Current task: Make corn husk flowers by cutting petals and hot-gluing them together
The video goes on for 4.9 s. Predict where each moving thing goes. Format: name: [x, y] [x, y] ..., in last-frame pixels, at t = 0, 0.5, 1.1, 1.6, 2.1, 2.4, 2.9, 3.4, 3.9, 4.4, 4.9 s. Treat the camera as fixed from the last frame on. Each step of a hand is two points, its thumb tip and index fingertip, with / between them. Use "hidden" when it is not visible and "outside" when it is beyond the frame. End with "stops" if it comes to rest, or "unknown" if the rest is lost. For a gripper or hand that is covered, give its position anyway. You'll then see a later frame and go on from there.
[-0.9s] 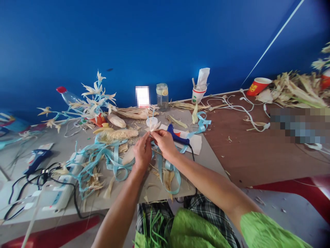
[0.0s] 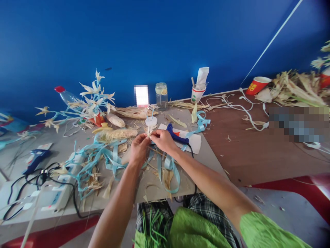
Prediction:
right hand: [151, 137]/[150, 139] [150, 137]/[148, 139] [152, 138]/[148, 141] [153, 136]/[151, 136] [151, 139]/[148, 139] [150, 141]/[146, 139] [151, 137]/[150, 139] [149, 140]/[149, 142] [151, 140]/[148, 139] [149, 138]/[149, 142] [151, 135]/[156, 143]

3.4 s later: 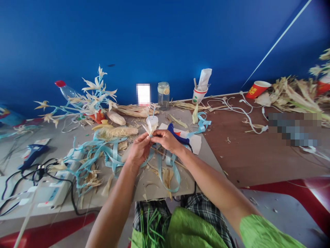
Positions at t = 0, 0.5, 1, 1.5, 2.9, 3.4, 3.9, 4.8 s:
right hand: [151, 139]/[150, 140] [152, 138]/[149, 138] [151, 136]/[150, 141] [153, 134]/[157, 142] [153, 134]/[154, 139] [153, 133]/[152, 137] [153, 134]/[149, 134] [157, 129]/[158, 132]

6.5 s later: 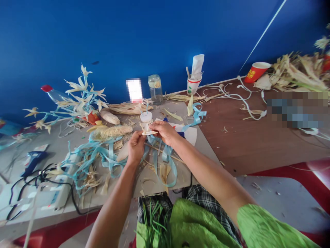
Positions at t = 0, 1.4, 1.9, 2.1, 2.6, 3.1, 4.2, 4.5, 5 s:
pale corn husk flower: [147, 130] [152, 133] [155, 137] [154, 135] [138, 127] [137, 127] [139, 129] stops
left hand: [146, 135]/[148, 134] [151, 138]/[152, 138] [153, 140]/[155, 139] [152, 139]/[153, 139] [141, 133]/[140, 134] [140, 133]/[138, 134] [145, 134]/[142, 133] stops
right hand: [147, 124]/[152, 127] [151, 123]/[151, 125] [149, 131]/[151, 135] [149, 126]/[150, 128] [142, 134]/[144, 128] [140, 137]/[141, 140] [145, 134]/[144, 135] [143, 133]/[143, 135] [146, 135]/[143, 136]

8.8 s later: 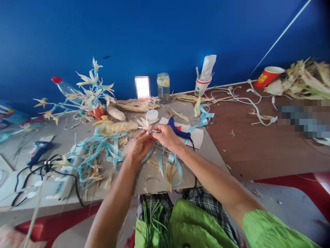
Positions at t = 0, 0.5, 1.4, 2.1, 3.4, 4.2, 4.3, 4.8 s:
left hand: [151, 132]/[150, 130] [154, 133]/[152, 131] [153, 132]/[151, 132] [157, 136]/[154, 134] [148, 132]/[148, 133] [145, 133]/[145, 136] stops
right hand: [152, 134]/[149, 133] [153, 133]/[151, 133] [153, 129]/[151, 128] [152, 130]/[154, 130] [148, 133]/[151, 132] [147, 134]/[146, 131] [147, 134]/[145, 131] [148, 128]/[156, 136]

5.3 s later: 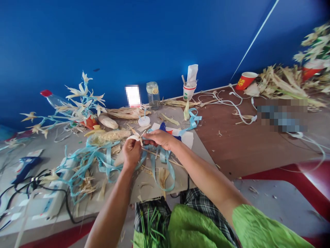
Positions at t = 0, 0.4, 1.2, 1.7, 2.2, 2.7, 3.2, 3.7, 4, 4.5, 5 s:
right hand: [139, 134]/[147, 142] [138, 142]/[145, 140] [144, 141]/[150, 142] [143, 142]/[143, 143] [145, 143]/[143, 144] [141, 145]/[145, 143] [142, 144]/[145, 142] [143, 146]/[145, 145] [145, 144]/[143, 143] [143, 146]/[142, 143] [145, 143]/[144, 142]

